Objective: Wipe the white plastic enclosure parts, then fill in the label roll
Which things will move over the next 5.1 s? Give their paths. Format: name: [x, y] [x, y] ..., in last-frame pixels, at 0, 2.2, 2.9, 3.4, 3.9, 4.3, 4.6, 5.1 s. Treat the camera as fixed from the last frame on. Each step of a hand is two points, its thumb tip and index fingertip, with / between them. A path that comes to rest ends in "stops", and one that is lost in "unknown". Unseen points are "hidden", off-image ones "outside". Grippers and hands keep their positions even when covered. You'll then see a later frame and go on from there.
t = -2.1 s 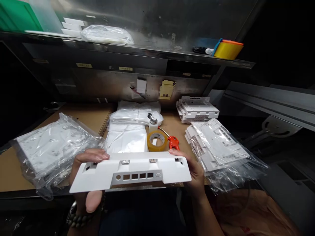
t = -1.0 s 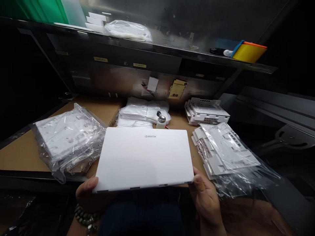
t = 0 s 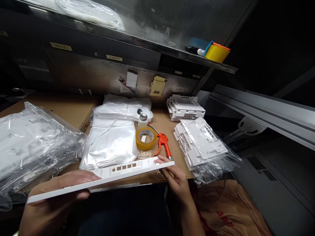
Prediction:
white plastic enclosure cover: [106, 178] hidden hidden hidden hidden [103, 160] stops
small white wipe: hidden [131, 133] [143, 116] [142, 116] [119, 143] [89, 171] [127, 137] [126, 141]
right hand: [162, 170]/[157, 161] [133, 135]/[128, 135] [145, 114]/[144, 116] [141, 117]/[140, 118] [123, 142]/[119, 143] [95, 170]/[90, 171] [129, 138]/[127, 140] [131, 139]/[128, 139]

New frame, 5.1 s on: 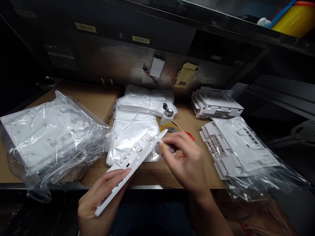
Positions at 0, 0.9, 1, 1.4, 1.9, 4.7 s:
white plastic enclosure cover: [132, 162] [135, 171] [135, 172] [154, 174] [154, 168] [140, 183]
small white wipe: [160, 143] [172, 156] [163, 167] [179, 205] [143, 233] [192, 144]
left hand: [125, 182]/[130, 173] [130, 189]/[141, 181] [129, 190]/[141, 183] [104, 163]/[132, 140] [128, 155]/[143, 136] [106, 178]/[121, 165]
right hand: [167, 142]/[163, 142] [173, 152]/[170, 152] [169, 166]/[165, 165] [184, 208]/[180, 200] [155, 232]/[147, 234] [199, 149]/[196, 145]

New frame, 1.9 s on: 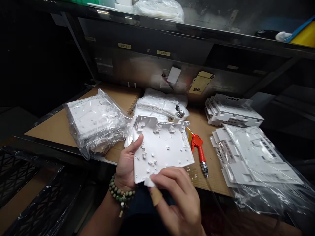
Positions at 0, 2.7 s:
white plastic enclosure cover: [161, 149] [148, 167]
small white wipe: [149, 182] [195, 137]
left hand: [144, 134]/[156, 126] [125, 154]/[135, 150]
right hand: [157, 186]/[152, 181] [201, 142]/[199, 138]

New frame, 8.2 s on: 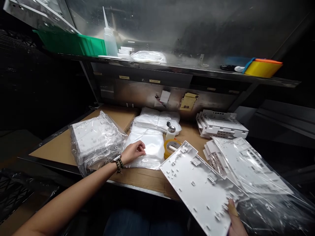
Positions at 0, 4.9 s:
left hand: [147, 152]/[146, 149] outside

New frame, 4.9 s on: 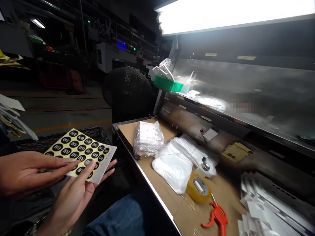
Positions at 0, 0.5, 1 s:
strip of round black labels: [79, 152] [171, 179] [186, 182]
left hand: [103, 159]/[107, 155] [173, 182]/[178, 190] [177, 167]/[176, 165]

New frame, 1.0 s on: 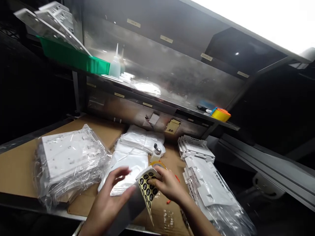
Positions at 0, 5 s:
strip of round black labels: [148, 188] [176, 120]
right hand: [151, 182]/[150, 179] [273, 147]/[280, 148]

